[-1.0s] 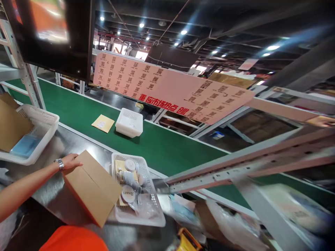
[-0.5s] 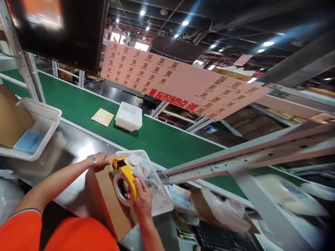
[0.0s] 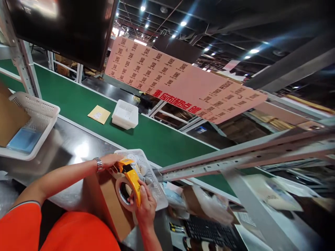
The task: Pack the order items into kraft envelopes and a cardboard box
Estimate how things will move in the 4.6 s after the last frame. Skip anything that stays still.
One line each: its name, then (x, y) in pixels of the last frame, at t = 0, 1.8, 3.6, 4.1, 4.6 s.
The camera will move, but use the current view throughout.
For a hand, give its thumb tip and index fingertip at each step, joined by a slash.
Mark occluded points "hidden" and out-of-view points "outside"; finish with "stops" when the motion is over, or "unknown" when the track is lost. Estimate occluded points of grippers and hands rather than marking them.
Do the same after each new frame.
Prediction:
brown cardboard box: (109, 201) (108, 192) hidden hidden (119, 182)
yellow tape dispenser: (129, 185) (129, 198) (157, 234) stops
white plastic basket with a flat packet: (126, 114) (126, 114) (115, 107) (100, 118) (82, 132)
left hand: (123, 154)/(121, 164) (109, 156)/(102, 162) (116, 120)/(116, 114) unknown
right hand: (142, 185)/(135, 179) (129, 198)/(127, 187) unknown

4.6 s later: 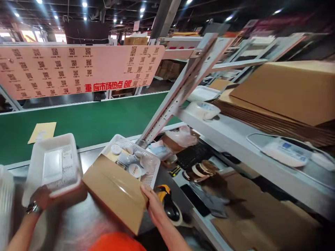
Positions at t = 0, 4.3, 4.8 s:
brown cardboard box: (115, 192) hidden (117, 204)
white plastic basket with a flat packet: (54, 169) (32, 213) (32, 213)
right hand: (141, 185)/(138, 184) (154, 172)/(152, 162) (164, 180)/(155, 157)

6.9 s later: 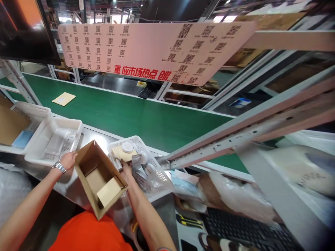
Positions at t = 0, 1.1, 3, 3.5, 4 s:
brown cardboard box: (100, 178) (98, 177) (101, 171) (103, 174) (103, 174)
cream and orange product box: hidden (108, 166) (102, 171) (104, 177) (104, 177)
clear plastic bag: (152, 180) hidden (146, 177) (141, 173) (132, 167)
left hand: (76, 154)/(76, 157) (84, 147)/(86, 150) (108, 155)/(111, 149) (132, 164)/(127, 168) (126, 158)/(117, 163)

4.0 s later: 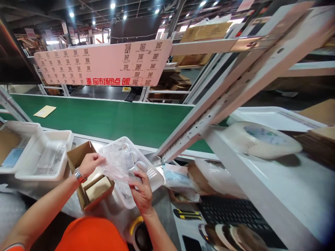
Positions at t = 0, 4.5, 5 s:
clear plastic bag: (117, 166) (124, 182) (128, 177)
left hand: (107, 157)/(102, 164) (127, 165)/(125, 169) (124, 162)/(120, 167)
right hand: (130, 181)/(128, 184) (120, 174)/(121, 176) (148, 170)/(150, 165)

